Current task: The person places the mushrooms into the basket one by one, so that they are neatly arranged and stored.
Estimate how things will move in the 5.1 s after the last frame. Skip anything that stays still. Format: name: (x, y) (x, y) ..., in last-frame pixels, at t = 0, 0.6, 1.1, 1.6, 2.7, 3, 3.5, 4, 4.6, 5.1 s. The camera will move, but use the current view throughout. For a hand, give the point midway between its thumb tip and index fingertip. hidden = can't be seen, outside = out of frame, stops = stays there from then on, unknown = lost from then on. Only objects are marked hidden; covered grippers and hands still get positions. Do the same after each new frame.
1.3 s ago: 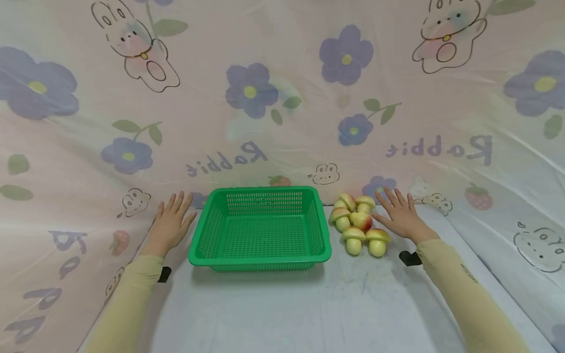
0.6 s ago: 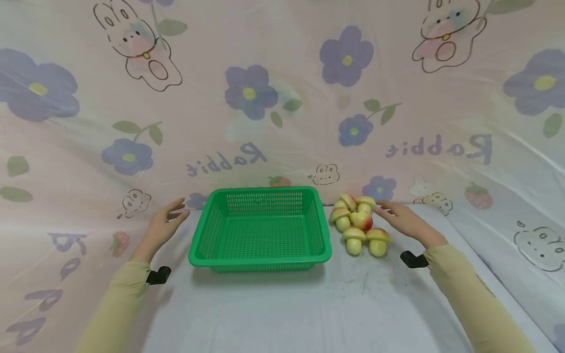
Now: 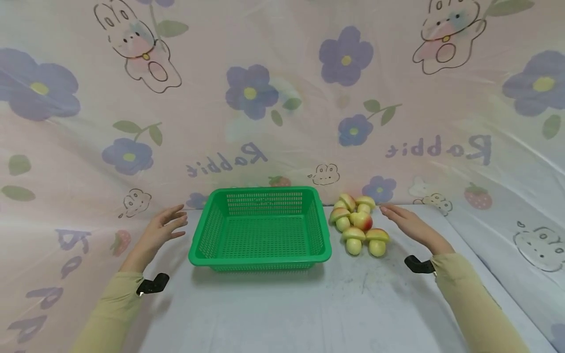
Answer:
yellow toy mushroom with reddish cap: (378, 241) (378, 241) (378, 241) (378, 241) (375, 241) (378, 241) (377, 232) (358, 217) (325, 211) (298, 213)
left hand: (183, 211) (191, 220) (199, 222) (200, 226) stops
right hand: (387, 208) (390, 215) (386, 223) (381, 230) (377, 233) (380, 233) (381, 224) (361, 209) (327, 204) (300, 206)

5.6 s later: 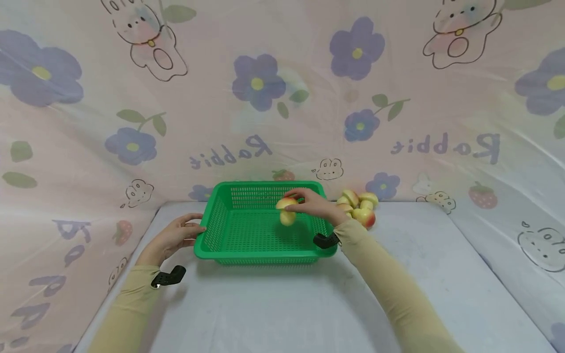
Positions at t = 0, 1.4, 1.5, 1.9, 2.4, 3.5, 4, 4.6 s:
yellow toy mushroom with reddish cap: (288, 210) (261, 216) stops
right hand: (286, 203) (258, 209) (257, 211) (253, 214) (254, 217) (254, 213) stops

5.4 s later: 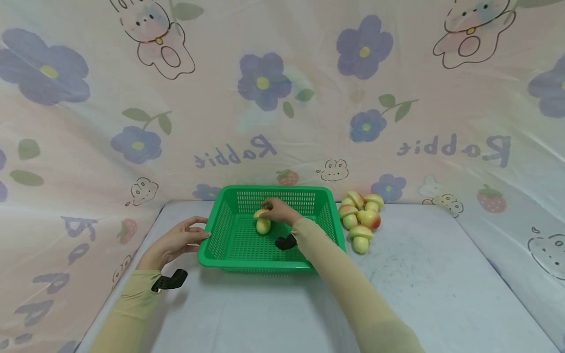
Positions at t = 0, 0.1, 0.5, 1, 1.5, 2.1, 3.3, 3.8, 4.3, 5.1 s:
right hand: (262, 211) (262, 211) (268, 198) (288, 186) (326, 190) (361, 195) (370, 223) (366, 228) (362, 231) (359, 234)

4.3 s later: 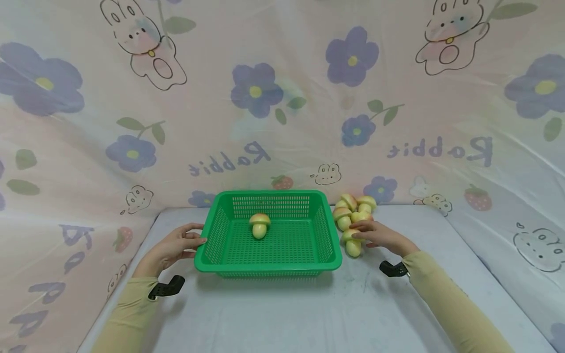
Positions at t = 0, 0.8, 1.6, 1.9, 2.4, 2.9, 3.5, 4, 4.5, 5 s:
yellow toy mushroom with reddish cap: (353, 242) (353, 243) (363, 245) (366, 242) (364, 230) (358, 223) (345, 212) (320, 212) (303, 212) (294, 215)
right hand: (355, 232) (353, 235) (363, 237) (367, 234) (367, 222) (359, 214) (346, 204) (320, 205) (303, 206) (292, 209)

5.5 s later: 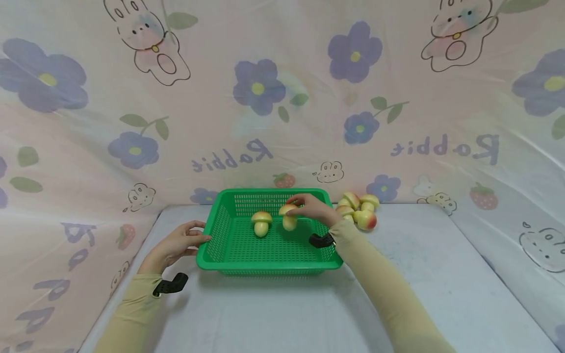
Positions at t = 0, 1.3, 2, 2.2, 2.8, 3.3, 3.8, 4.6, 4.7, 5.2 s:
right hand: (288, 209) (284, 215) (282, 214) (282, 214) (282, 213) (287, 207) (294, 194) (331, 180) (336, 179) (364, 183)

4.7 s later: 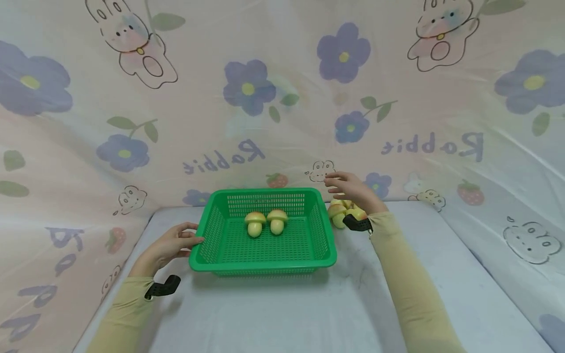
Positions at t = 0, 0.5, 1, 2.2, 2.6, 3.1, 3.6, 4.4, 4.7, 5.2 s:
yellow toy mushroom with reddish cap: (357, 214) (357, 214) (357, 214) (357, 214) (358, 218) (357, 218) (358, 219) (368, 224) (371, 229) (373, 233)
right hand: (328, 179) (356, 182) (371, 197) (370, 214) (365, 213) (362, 214) (365, 216) (374, 222) (377, 225) (378, 230)

